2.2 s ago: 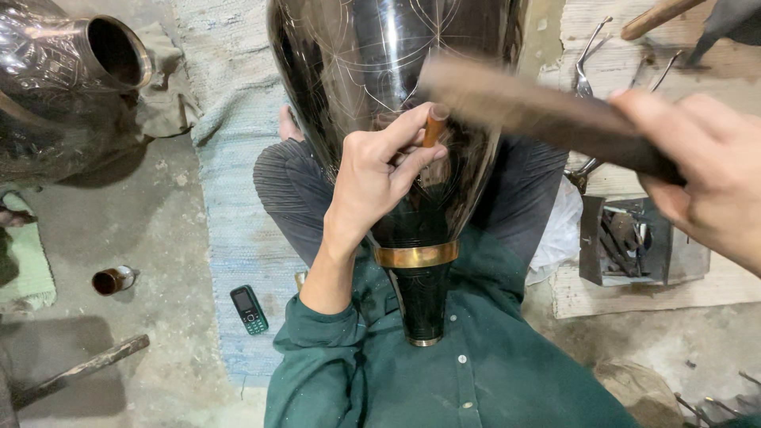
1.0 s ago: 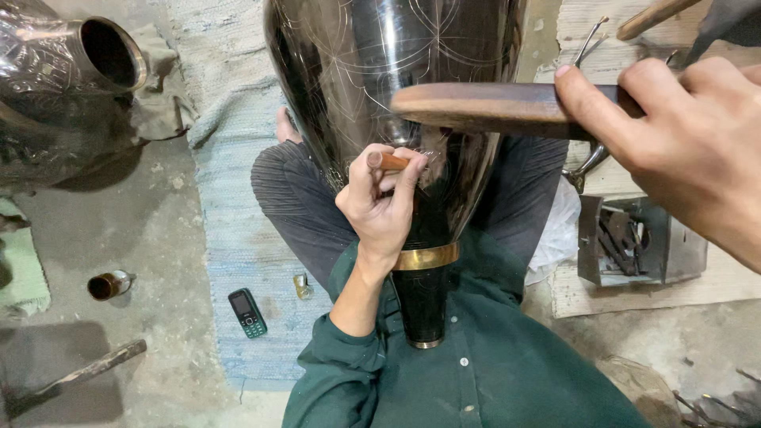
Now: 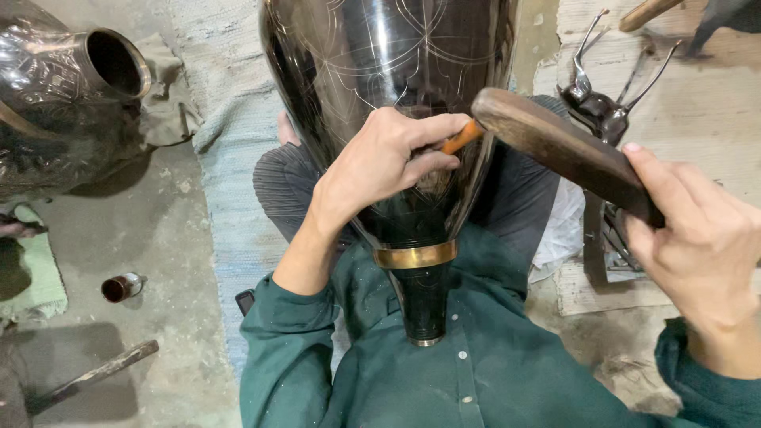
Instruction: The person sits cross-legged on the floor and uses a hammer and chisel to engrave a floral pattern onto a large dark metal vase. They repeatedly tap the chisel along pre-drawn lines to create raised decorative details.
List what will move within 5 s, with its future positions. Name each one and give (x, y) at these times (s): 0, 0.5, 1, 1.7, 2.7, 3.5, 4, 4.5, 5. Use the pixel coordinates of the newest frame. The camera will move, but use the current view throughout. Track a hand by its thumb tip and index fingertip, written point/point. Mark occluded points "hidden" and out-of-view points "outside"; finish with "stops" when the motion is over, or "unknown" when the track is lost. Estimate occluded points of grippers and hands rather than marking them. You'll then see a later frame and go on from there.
orange-handled chisel: (459, 140) (475, 147) (472, 147) (415, 124) (378, 162) (399, 151) (411, 147) (416, 149) (419, 153)
flat wooden mallet stick: (571, 155) (556, 199) (671, 171) (530, 147) (529, 110) (503, 115) (539, 85) (551, 70) (594, 68)
left hand: (456, 163)/(469, 117) (461, 169)/(491, 136) (456, 165)/(486, 133) (428, 143)/(420, 94) (399, 160)/(368, 143) (415, 157)/(400, 151) (423, 160)/(414, 126) (423, 164)/(416, 135) (425, 167)/(421, 131)
right hand: (628, 197)/(639, 143) (558, 229)/(581, 200) (575, 212)/(625, 198) (573, 192)/(564, 140) (631, 149)/(588, 85) (621, 124)/(578, 75) (621, 146)/(591, 75) (604, 139)/(588, 78) (590, 145)/(583, 59)

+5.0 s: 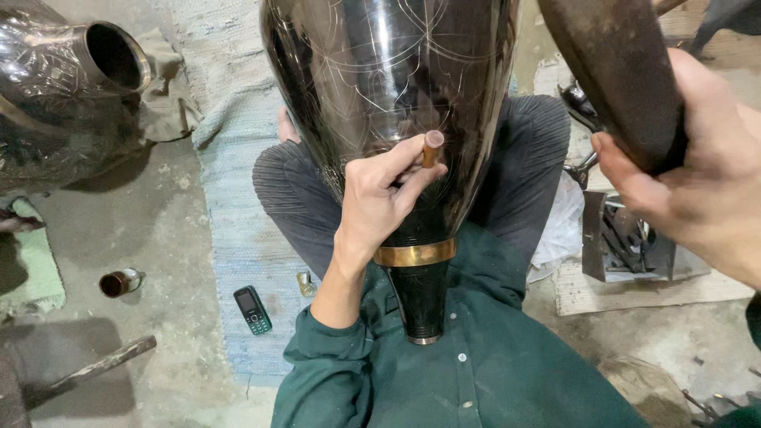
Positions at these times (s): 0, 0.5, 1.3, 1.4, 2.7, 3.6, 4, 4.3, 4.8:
large dark metal vase with brass band: (395, 119) (395, 119) (395, 119) (395, 119) (401, 118) (405, 105) (400, 119) (388, 135) (395, 126)
orange-handled chisel: (430, 153) (429, 164) (430, 169) (427, 174) (273, 122) (287, 122) (294, 164) (288, 179) (307, 175)
flat wooden mallet stick: (618, 71) (570, 83) (508, 128) (491, 147) (492, 252) (492, 252) (492, 252) (492, 252) (484, 250)
left hand: (436, 167)/(433, 131) (434, 174)/(431, 146) (442, 179)/(430, 155) (442, 179)/(430, 155) (283, 118)/(283, 109) (291, 122)/(299, 111) (300, 159)/(303, 150) (295, 181)/(297, 170) (335, 186)/(308, 161)
right hand: (605, 149)/(603, 61) (597, 154)/(608, 79) (602, 150)/(579, 96) (613, 157)/(563, 108) (511, 203)/(529, 176) (527, 43)/(540, 7) (404, 206)/(471, 100) (453, 130)/(518, 53) (466, 254)/(500, 211)

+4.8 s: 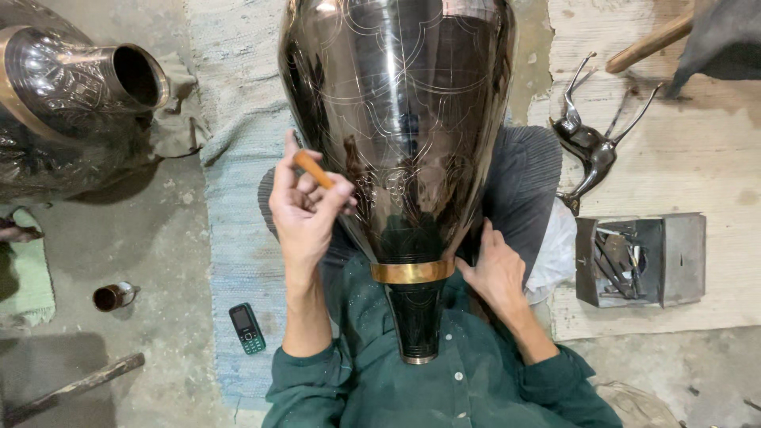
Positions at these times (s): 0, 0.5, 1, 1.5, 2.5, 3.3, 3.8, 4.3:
orange-handled chisel: (316, 172) (395, 145) (410, 136) (422, 142) (468, 173) (470, 178) (454, 164) (417, 151)
flat wooden mallet stick: (476, 256) (578, 179) (519, 132) (520, 105) (587, 187) (538, 207) (536, 186) (498, 125)
left hand: (341, 182)/(318, 159) (412, 160)/(405, 129) (425, 155)/(411, 112) (428, 162)/(422, 117) (452, 185)/(485, 155) (451, 183)/(491, 164) (450, 178)/(475, 140) (427, 166)/(417, 123)
right hand: (459, 261)/(491, 220) (528, 230)/(527, 206) (551, 174)/(559, 150) (590, 136)/(589, 90) (560, 221)/(583, 202) (544, 222)/(569, 210) (569, 198)/(588, 190) (579, 147)/(578, 111)

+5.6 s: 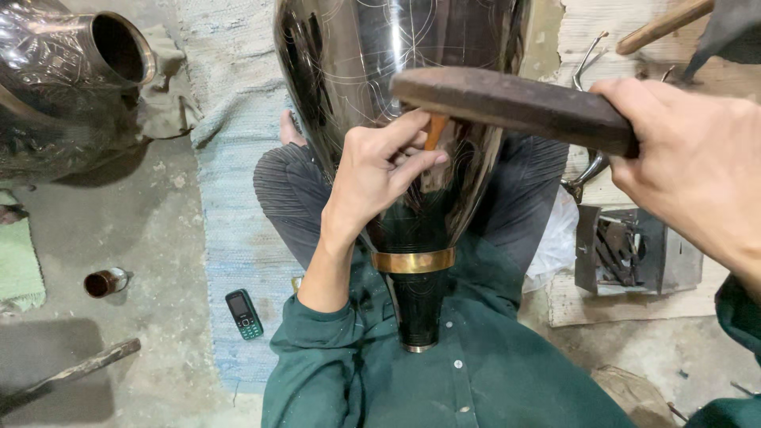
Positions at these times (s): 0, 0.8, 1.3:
orange-handled chisel: (434, 133) (426, 134) (401, 161)
flat wooden mallet stick: (518, 107) (502, 94) (459, 121)
left hand: (443, 159)/(432, 111) (439, 150)/(423, 115) (421, 156)/(405, 147)
right hand: (600, 137)/(608, 92) (589, 116)/(583, 70) (574, 114)/(552, 69)

